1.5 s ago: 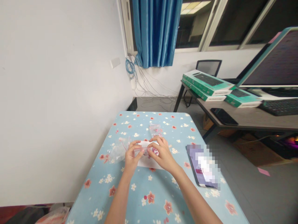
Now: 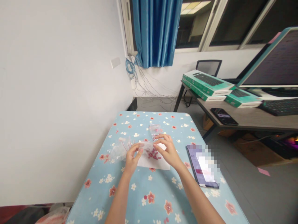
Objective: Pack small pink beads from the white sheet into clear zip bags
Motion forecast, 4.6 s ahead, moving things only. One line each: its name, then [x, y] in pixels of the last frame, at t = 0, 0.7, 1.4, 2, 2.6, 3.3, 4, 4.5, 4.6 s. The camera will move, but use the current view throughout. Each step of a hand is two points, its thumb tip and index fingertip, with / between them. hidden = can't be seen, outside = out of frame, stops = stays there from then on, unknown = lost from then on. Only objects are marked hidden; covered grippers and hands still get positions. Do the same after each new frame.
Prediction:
clear zip bag: [148, 149] [155, 130] stops
clear zip bag: hidden hidden hidden [126, 148] [125, 148] [142, 151] [144, 155] [143, 152] [143, 152]
left hand: [143, 149]/[144, 146] [150, 133]/[149, 130] [153, 133]/[153, 131] [124, 153]/[120, 144] [125, 154]/[124, 143] [145, 154]/[142, 141] [147, 156]/[146, 152] [148, 153]/[143, 140] [148, 153]/[143, 140]
right hand: [154, 144]/[154, 146] [160, 131]/[163, 126] [163, 130]/[163, 125] [135, 148]/[133, 145] [129, 152]/[126, 149] [147, 149]/[144, 149] [147, 154]/[146, 156] [146, 152]/[146, 154] [146, 153]/[144, 152]

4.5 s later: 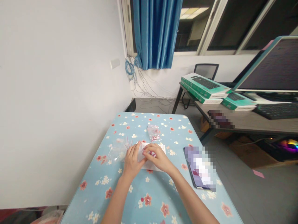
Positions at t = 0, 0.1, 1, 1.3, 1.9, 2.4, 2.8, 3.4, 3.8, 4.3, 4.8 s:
right hand: [144, 153]/[144, 156] [143, 154]/[142, 153] [159, 160]/[158, 158] [159, 160]/[158, 159] [153, 149]/[153, 149] [152, 149]/[151, 148] [159, 161]/[157, 158] [157, 158]/[157, 159] [152, 150]/[151, 150] [152, 148]/[150, 146] [157, 155]/[155, 154]

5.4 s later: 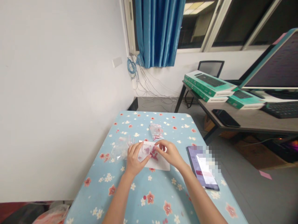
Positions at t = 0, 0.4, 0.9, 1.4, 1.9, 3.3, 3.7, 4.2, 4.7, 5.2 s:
small pink bead: [155, 147] [148, 149] hidden hidden hidden hidden hidden hidden hidden hidden
right hand: [155, 147]/[155, 147] [149, 149]/[148, 150] [156, 146]/[154, 145] [159, 154]/[156, 154] [157, 150]/[157, 152] [159, 153]/[156, 152] [157, 155]/[154, 156] [155, 148]/[154, 148] [150, 150]/[148, 148] [161, 159]/[159, 157]

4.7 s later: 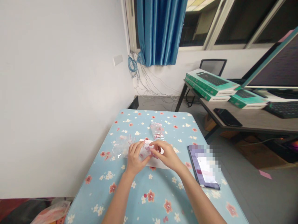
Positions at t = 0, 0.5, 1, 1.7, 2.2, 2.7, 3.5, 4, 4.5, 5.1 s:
right hand: [151, 149]/[149, 147] [161, 158]/[159, 155] [159, 158]/[159, 158] [151, 150]/[150, 149] [155, 147]/[154, 144] [159, 157]/[157, 157] [153, 148]/[153, 148] [152, 148]/[152, 147] [158, 153]/[154, 153] [156, 154]/[155, 156]

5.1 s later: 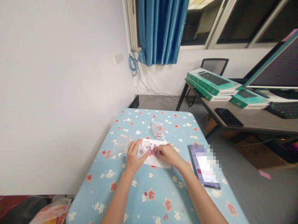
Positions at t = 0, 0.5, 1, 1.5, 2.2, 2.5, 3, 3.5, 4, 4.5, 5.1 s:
small pink bead: hidden [157, 146] [149, 147] hidden hidden hidden hidden hidden hidden hidden hidden
left hand: [148, 150]/[143, 140] [148, 151]/[144, 140] [149, 152]/[145, 141] [147, 150]/[144, 140] [141, 144]/[141, 147] [140, 144]/[140, 147] [143, 146]/[143, 149] [146, 148]/[146, 149] [146, 149]/[146, 149] [142, 145]/[145, 149] [145, 149]/[145, 150]
right hand: [156, 153]/[155, 155] [157, 147]/[157, 148] [151, 148]/[150, 148] [148, 152]/[151, 152] [152, 147]/[153, 152] [152, 147]/[154, 151] [150, 148]/[152, 152] [150, 148]/[150, 151] [148, 149]/[148, 150] [151, 147]/[152, 151] [149, 149]/[149, 152]

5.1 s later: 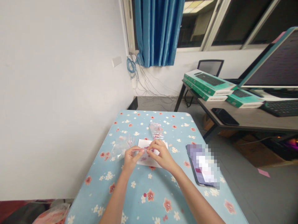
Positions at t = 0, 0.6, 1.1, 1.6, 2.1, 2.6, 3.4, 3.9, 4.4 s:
clear zip bag: [144, 154] [146, 154] [148, 148] [143, 141] [145, 132] stops
clear zip bag: hidden hidden hidden hidden hidden hidden [127, 147] [130, 148] [144, 151]
left hand: [144, 150]/[144, 151] [142, 147]/[146, 150] [146, 150]/[146, 149] [143, 143]/[138, 143] [145, 136]/[141, 134] [142, 137]/[143, 133] [129, 155]/[126, 144] [132, 152]/[131, 141] [151, 157]/[146, 141]
right hand: [147, 150]/[147, 153] [149, 148]/[149, 152] [155, 142]/[155, 145] [148, 150]/[147, 149] [148, 139]/[147, 137] [148, 138]/[147, 132] [132, 151]/[132, 149] [136, 152]/[134, 150] [149, 150]/[144, 149]

